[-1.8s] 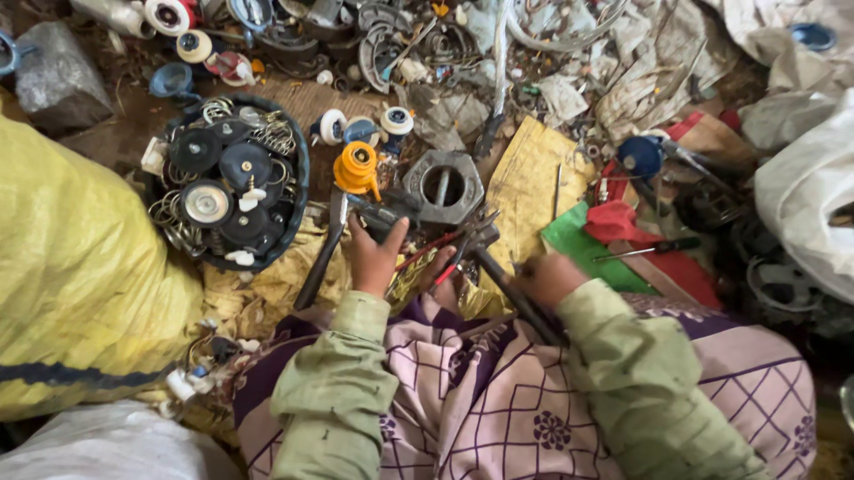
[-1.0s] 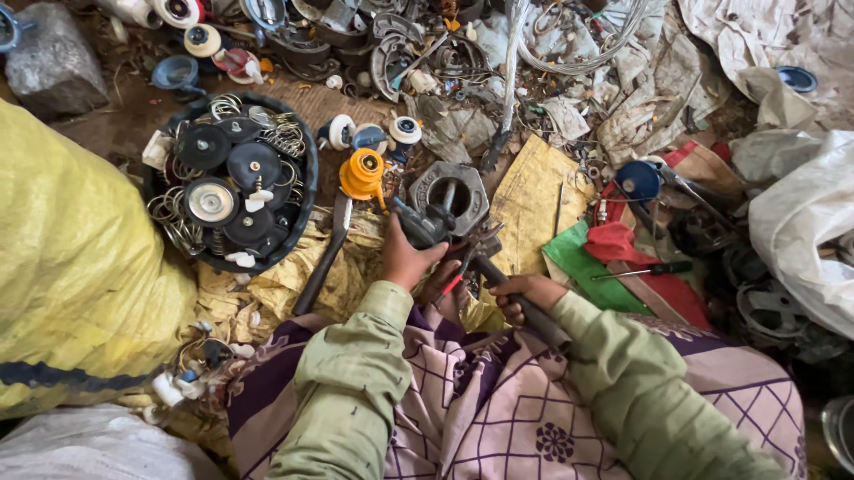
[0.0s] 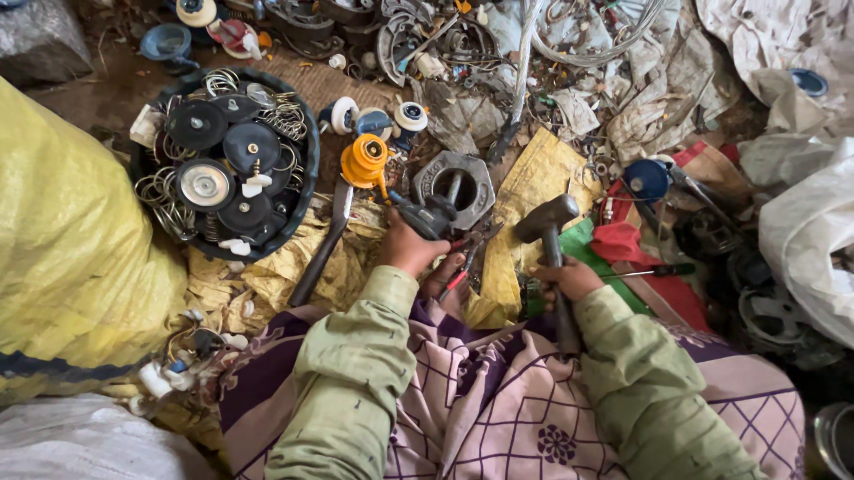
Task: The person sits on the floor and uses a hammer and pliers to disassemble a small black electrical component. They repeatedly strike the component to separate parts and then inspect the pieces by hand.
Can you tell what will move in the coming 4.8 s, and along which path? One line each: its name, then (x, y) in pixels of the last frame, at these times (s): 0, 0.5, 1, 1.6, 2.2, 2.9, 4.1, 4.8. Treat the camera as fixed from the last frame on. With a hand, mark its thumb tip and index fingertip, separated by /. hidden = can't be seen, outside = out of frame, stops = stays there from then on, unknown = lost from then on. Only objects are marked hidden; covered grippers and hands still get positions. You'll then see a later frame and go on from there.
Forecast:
black regulator component with blue nozzle: (426, 217) (425, 230) (426, 221) (427, 237) (432, 234) (440, 225) (436, 239) (427, 240)
metal hammer: (552, 256) (547, 264) (536, 214) (636, 242) (552, 220) (488, 234) (589, 233) (471, 276)
left hand: (445, 245)/(394, 207) (445, 256)/(400, 224) (445, 249)/(398, 213) (446, 264)/(399, 228) (453, 259)/(411, 227) (475, 257)/(427, 225) (457, 266)/(413, 229) (460, 255)/(433, 232)
right hand: (532, 272)/(538, 263) (524, 280)/(537, 276) (514, 249)/(522, 241) (588, 282)/(587, 279) (548, 243)/(551, 266) (488, 259)/(510, 258) (589, 271)/(574, 289) (479, 301)/(503, 298)

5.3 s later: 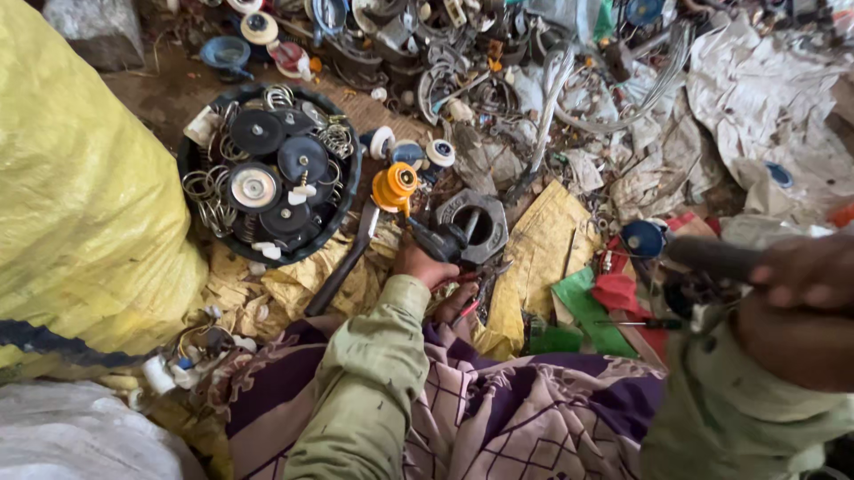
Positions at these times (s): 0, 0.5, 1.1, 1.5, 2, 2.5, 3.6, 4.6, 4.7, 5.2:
metal hammer: (727, 260) (567, 234) (533, 242) (698, 252) (490, 256) (744, 316) (817, 238) (791, 248) (692, 256) (751, 254)
right hand: (827, 314)/(764, 290) (565, 263)/(564, 283) (531, 264)/(542, 272) (637, 283)/(614, 289) (501, 273)/(522, 280) (773, 324)/(728, 307) outside/(802, 301) outside/(812, 274) (591, 247)/(592, 249) (707, 278)/(669, 290)

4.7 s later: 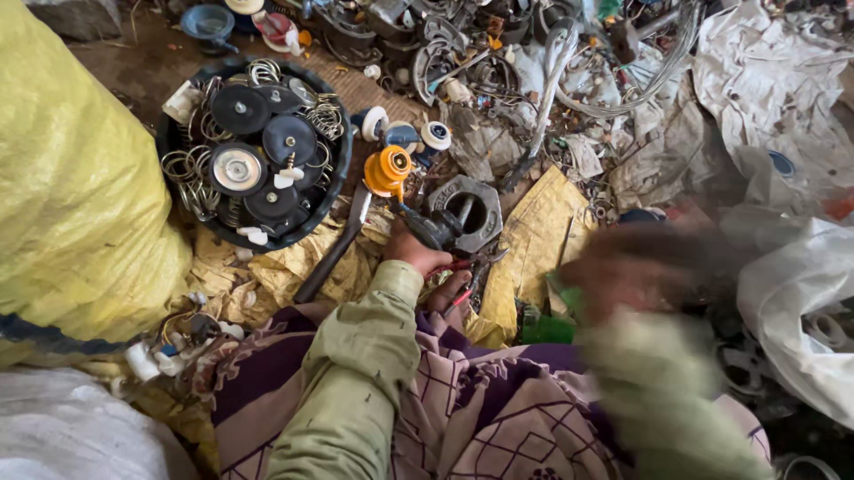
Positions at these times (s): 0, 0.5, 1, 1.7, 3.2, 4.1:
black regulator component with blue nozzle: (431, 228) (433, 231) (426, 230) (431, 234) (436, 239) (445, 209)
metal hammer: (694, 247) (759, 246) (481, 244) hidden (547, 260) (559, 255)
left hand: (452, 256)/(410, 215) (454, 256)/(414, 219) (461, 259)/(423, 242) (452, 261)/(403, 216) (467, 260)/(415, 197) (479, 241)/(448, 182)
right hand: (582, 234)/(583, 236) (708, 271)/(666, 283) (484, 264)/(506, 269) outside (548, 279)/(566, 285) (541, 266)/(553, 290)

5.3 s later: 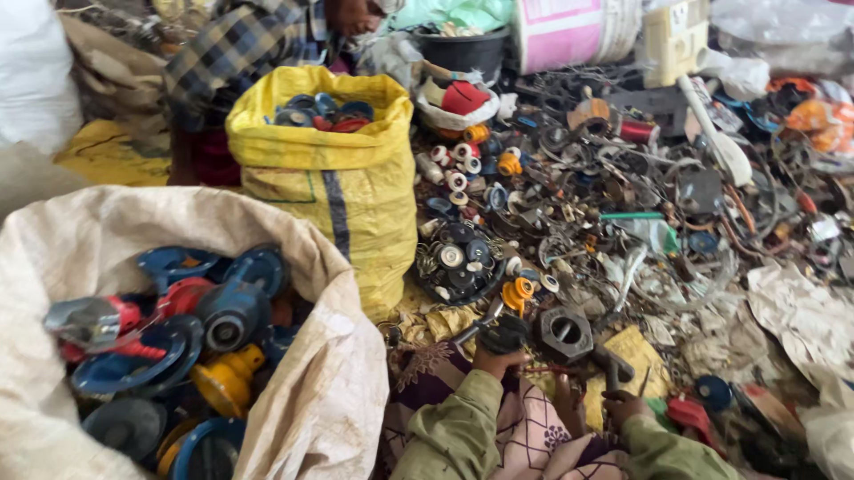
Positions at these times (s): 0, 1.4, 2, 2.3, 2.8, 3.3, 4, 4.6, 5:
black regulator component with blue nozzle: (502, 335) (543, 362) (531, 343) (541, 342) (587, 288) (562, 321) (609, 324) (628, 332) (623, 329)
metal hammer: (612, 377) (692, 405) (671, 361) (660, 351) (646, 341) (633, 316) (662, 285) stops
left hand: (535, 347)/(500, 311) (569, 382)/(556, 367) (550, 364)/(542, 358) (557, 366)/(550, 346) (605, 311)/(576, 273) (571, 340)/(546, 306) (607, 342)/(605, 309) (623, 350)/(629, 318) (615, 338)/(627, 338)
right hand: (589, 384)/(590, 377) (617, 418)/(622, 413) (618, 394)/(622, 387) (596, 394)/(603, 379) (604, 390)/(621, 376) (602, 368)/(618, 360) (640, 340)/(644, 329) stops

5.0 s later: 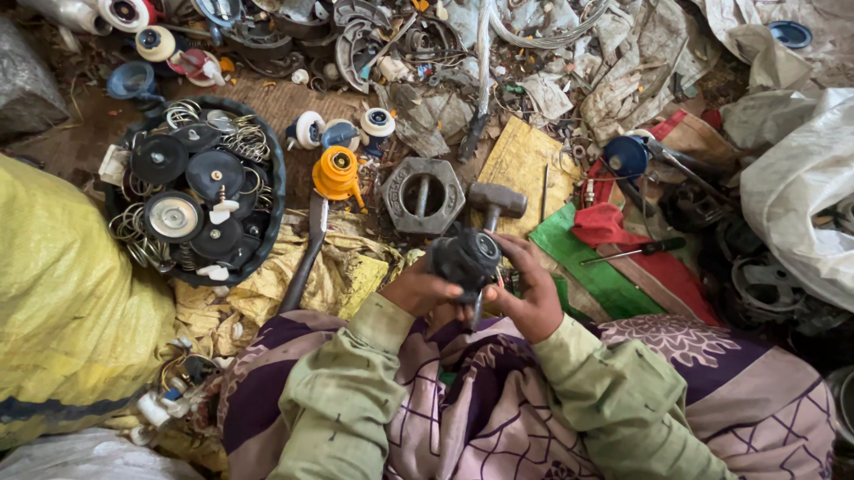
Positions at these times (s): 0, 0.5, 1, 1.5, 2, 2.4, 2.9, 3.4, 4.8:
black regulator component with blue nozzle: (467, 261) (446, 265) (447, 267) (438, 266) (459, 269) (445, 246) (450, 249) (462, 258) (435, 236)
left hand: (455, 295)/(481, 255) (409, 261)/(467, 258) (408, 264)/(474, 259) (397, 263)/(470, 257) (426, 277)/(470, 282) (431, 247)/(460, 279) (454, 266)/(465, 253) (472, 281)/(481, 261) (439, 251)/(458, 243)
right hand: (483, 291)/(492, 238) (489, 282)/(485, 243) (496, 275)/(485, 250) (504, 267)/(484, 254) (500, 271)/(493, 263) (516, 258)/(491, 256) (517, 264)/(495, 245) (503, 265)/(496, 251) (508, 255)/(493, 251)

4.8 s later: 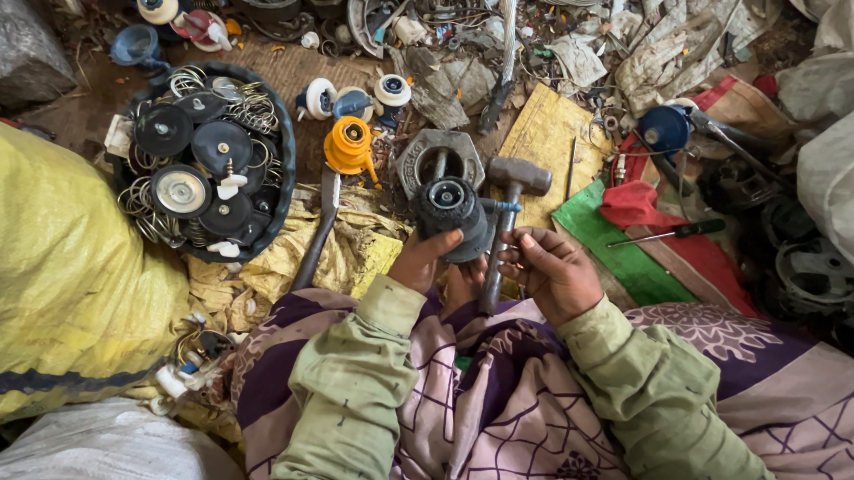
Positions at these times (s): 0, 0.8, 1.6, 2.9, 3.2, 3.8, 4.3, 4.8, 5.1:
black regulator component with blue nozzle: (451, 217) (450, 213) (396, 186) (421, 208) stops
metal hammer: (506, 220) (506, 220) (506, 220) (506, 220) (506, 220) (506, 220) (512, 233) (509, 272) (502, 268)
left hand: (456, 235)/(476, 225) (460, 232)/(468, 218) (425, 196)/(382, 190) (442, 236)/(384, 195) (430, 238)/(374, 199) (438, 240)/(372, 198) stops
right hand: (531, 239)/(515, 235) (635, 207)/(566, 217) (615, 213)/(563, 219) (582, 220)/(548, 231) (578, 219)/(545, 229) (521, 246)/(499, 251) (526, 252)/(526, 252) (515, 276)/(518, 281) (509, 270)/(508, 276)

